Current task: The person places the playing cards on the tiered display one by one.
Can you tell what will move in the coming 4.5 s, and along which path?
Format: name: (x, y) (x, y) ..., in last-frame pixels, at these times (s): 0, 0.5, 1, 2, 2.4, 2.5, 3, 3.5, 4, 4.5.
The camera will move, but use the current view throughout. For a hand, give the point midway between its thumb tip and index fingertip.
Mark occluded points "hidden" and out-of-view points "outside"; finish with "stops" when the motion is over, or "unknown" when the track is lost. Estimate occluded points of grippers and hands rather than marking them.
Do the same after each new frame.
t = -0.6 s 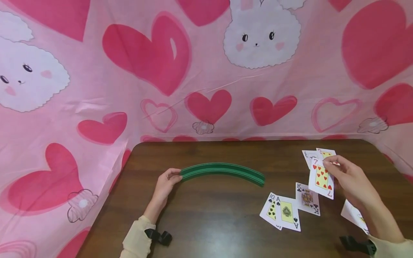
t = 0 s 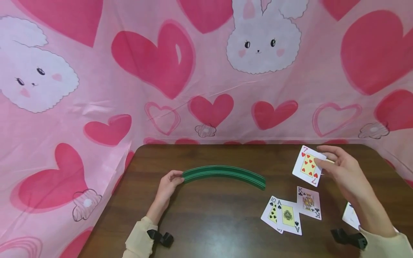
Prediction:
seven of hearts card: (310, 166) (301, 151) (278, 147) (237, 148) (225, 150) (223, 151) (210, 155) (196, 160) (193, 161) (192, 163)
right hand: (320, 154) (313, 143) (290, 140) (246, 139) (234, 141) (231, 142) (216, 147) (202, 154) (200, 156) (199, 158)

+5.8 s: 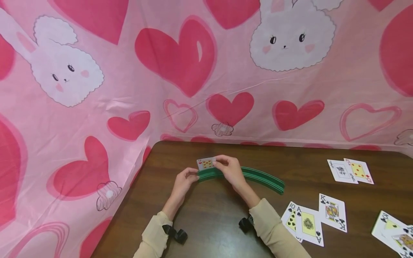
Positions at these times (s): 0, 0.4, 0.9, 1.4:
right hand: (212, 162) (221, 159) (261, 154) (309, 155)

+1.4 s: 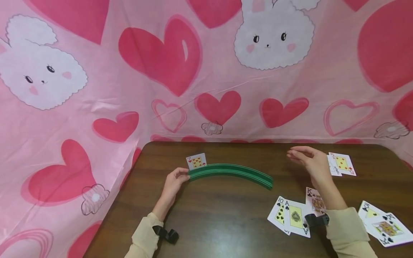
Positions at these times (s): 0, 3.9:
five of diamonds card: (343, 163) (350, 176)
right hand: (294, 150) (356, 164)

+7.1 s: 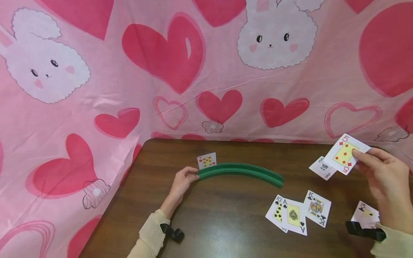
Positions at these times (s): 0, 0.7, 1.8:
five of diamonds card: (345, 154) (321, 144) hidden
right hand: (362, 150) (337, 138) unknown

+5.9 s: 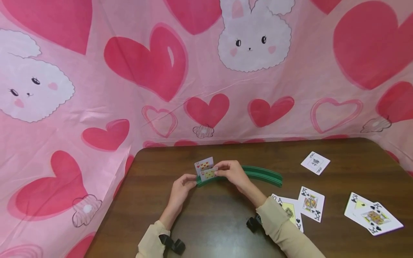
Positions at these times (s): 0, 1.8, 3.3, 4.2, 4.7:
black-and-white joker card: (316, 163) (316, 163) (304, 173) stops
right hand: (214, 171) (328, 161) (312, 172) (314, 180) (315, 182)

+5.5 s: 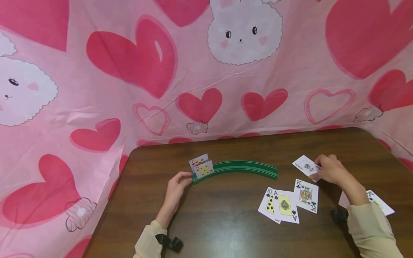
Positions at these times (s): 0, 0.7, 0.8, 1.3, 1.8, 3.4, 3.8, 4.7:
black-and-white joker card: (308, 168) (307, 169) (307, 168) (308, 166) (319, 149) (317, 143) hidden hidden
right hand: (318, 172) (316, 174) (317, 174) (318, 171) (326, 151) (319, 140) unknown

